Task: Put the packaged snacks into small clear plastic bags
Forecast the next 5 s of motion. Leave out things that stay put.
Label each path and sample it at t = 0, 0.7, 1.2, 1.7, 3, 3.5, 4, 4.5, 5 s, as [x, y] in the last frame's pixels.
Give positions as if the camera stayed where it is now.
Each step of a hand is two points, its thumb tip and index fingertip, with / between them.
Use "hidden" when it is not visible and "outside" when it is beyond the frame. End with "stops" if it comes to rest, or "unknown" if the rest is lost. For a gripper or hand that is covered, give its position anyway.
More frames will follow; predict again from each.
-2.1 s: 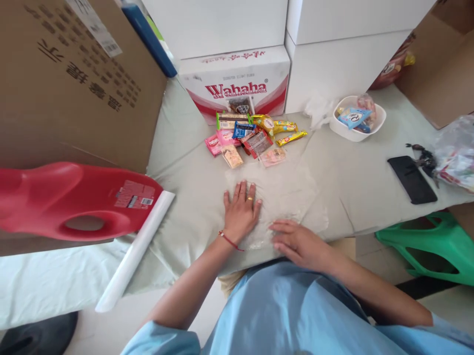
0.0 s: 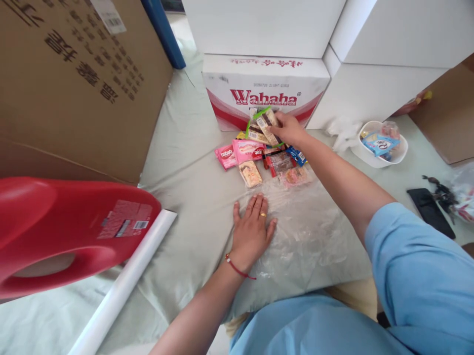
green-edged wafer packets: hidden [301, 135] [305, 223] [300, 223] [290, 216] [297, 220] [302, 220] stops
clear plastic wrap sheet: [300, 227] [300, 227] [300, 227] [300, 227] [300, 227] [300, 227] [299, 236] [287, 210] [290, 213]
left hand: [274, 219]/[268, 200] [274, 219]/[268, 200] [275, 219]/[269, 199] [274, 219]/[268, 200] [273, 229]/[265, 206] [270, 242]/[270, 221] [264, 260]/[266, 259] [247, 211]/[244, 204] [298, 239]/[303, 227]

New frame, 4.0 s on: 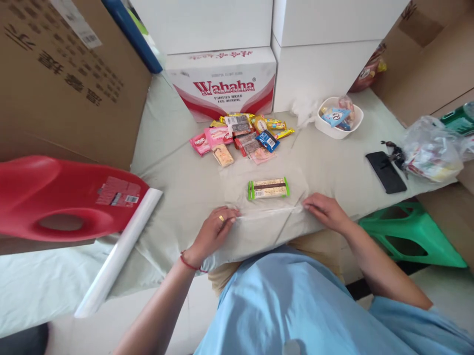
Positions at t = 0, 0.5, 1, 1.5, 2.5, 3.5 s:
clear plastic wrap sheet: [268, 202] [258, 182] [261, 185] [262, 180] [266, 187] [273, 184]
left hand: [233, 218]/[238, 220] [217, 182]/[217, 179] [260, 198]/[266, 190] [262, 190]/[266, 185] [229, 182]/[228, 187] [269, 202]/[272, 187]
right hand: [306, 206]/[301, 209] [288, 166]/[286, 164] [282, 179]/[281, 180] [254, 164]/[247, 156] [264, 196]/[257, 197] [289, 177]/[293, 177]

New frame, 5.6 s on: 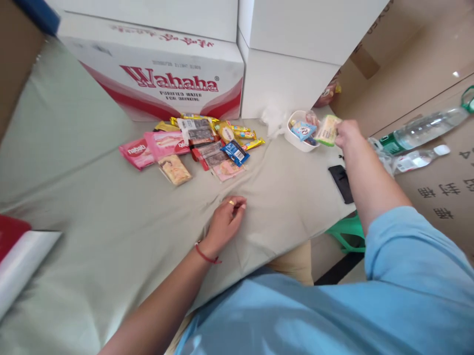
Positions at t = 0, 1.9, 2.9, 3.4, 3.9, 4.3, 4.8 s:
green-edged wafer packets: [328, 130] [315, 129] stops
clear plastic wrap sheet: [328, 130] [315, 129] stops
clear plastic wrap sheet: hidden [252, 202] [258, 213] [243, 193] [246, 191] [251, 199] [241, 200]
crumpled clear plastic piece: hidden hidden [273, 188] [263, 114] stops
left hand: [244, 205]/[247, 203] [245, 205]/[243, 205] [248, 211]/[251, 211] [231, 195]/[238, 207] [228, 192]/[235, 202] [240, 208]/[237, 198] [207, 183]/[207, 193]
right hand: [335, 112]/[326, 117] [273, 190]/[270, 181] [261, 182]/[264, 185] [272, 163]/[268, 164] [261, 192]/[266, 193] [268, 199]/[275, 201] [269, 206]/[273, 206]

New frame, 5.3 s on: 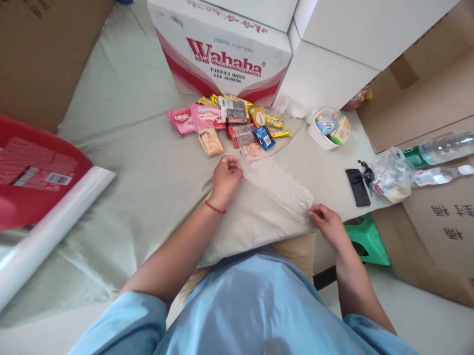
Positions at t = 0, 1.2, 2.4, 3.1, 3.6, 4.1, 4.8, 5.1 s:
clear plastic wrap sheet: [276, 185] [262, 185] [263, 202] [264, 200] [268, 205] [258, 203] [262, 199] [271, 196]
left hand: [242, 170]/[238, 161] [252, 169]/[245, 165] [194, 211]/[186, 200] [249, 195]/[248, 178] [236, 191]/[231, 174] [242, 174]/[234, 170] [235, 162]/[239, 160] [257, 178]/[257, 165]
right hand: [309, 211]/[310, 213] [257, 162]/[257, 163] [296, 212]/[296, 217] [272, 194]/[271, 195] [305, 198]/[303, 200] [273, 195]/[274, 180] [277, 187]/[277, 174] [289, 185]/[290, 175]

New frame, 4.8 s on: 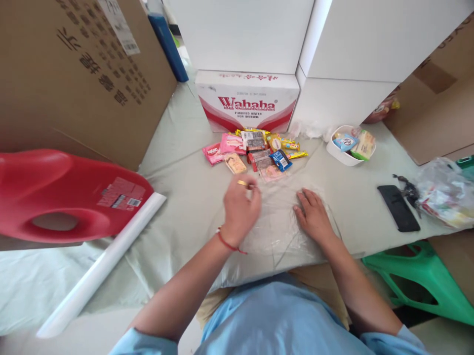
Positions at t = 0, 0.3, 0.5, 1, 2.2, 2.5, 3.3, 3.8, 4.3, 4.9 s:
pink wafer packets: [224, 148] [224, 148] [224, 148] [225, 149] [243, 145] [250, 143] [288, 215] [295, 206] [282, 204] [288, 205]
clear plastic wrap sheet: [280, 219] [288, 216] [289, 214] [289, 214] [289, 214] [289, 214] [289, 214] [289, 214] [289, 214] [288, 225]
left hand: [252, 185]/[255, 183] [275, 198]/[275, 185] [274, 199]/[274, 185] [273, 199]/[274, 186] [272, 199]/[273, 186] [273, 199]/[272, 184] [266, 195]/[261, 180] [263, 192]/[261, 178] [262, 191]/[260, 177] [265, 240]/[267, 228]
right hand: [296, 206]/[295, 193] [309, 204]/[310, 194] [307, 175]/[308, 171] [239, 152]/[239, 143] unknown

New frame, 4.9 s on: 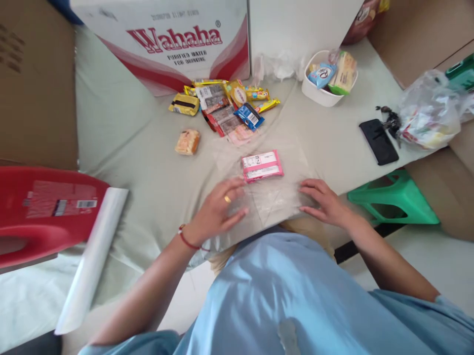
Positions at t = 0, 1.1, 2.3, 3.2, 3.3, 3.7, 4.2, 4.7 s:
clear plastic wrap sheet: [268, 185] [260, 165] [261, 161] [263, 168] [262, 168] [262, 167] [271, 170] [278, 171]
left hand: [244, 206]/[244, 194] [217, 175]/[220, 165] [258, 170]/[264, 163] [241, 157]/[233, 156] [239, 166]/[234, 162] [232, 166]/[232, 164] [272, 182]/[268, 165] [270, 185]/[269, 164]
right hand: [302, 205]/[295, 190] [260, 166]/[252, 160] [260, 154]/[261, 156] [263, 177]/[253, 177] [263, 177]/[254, 177] [263, 177]/[253, 178] [286, 171]/[278, 167] [298, 166]/[301, 165]

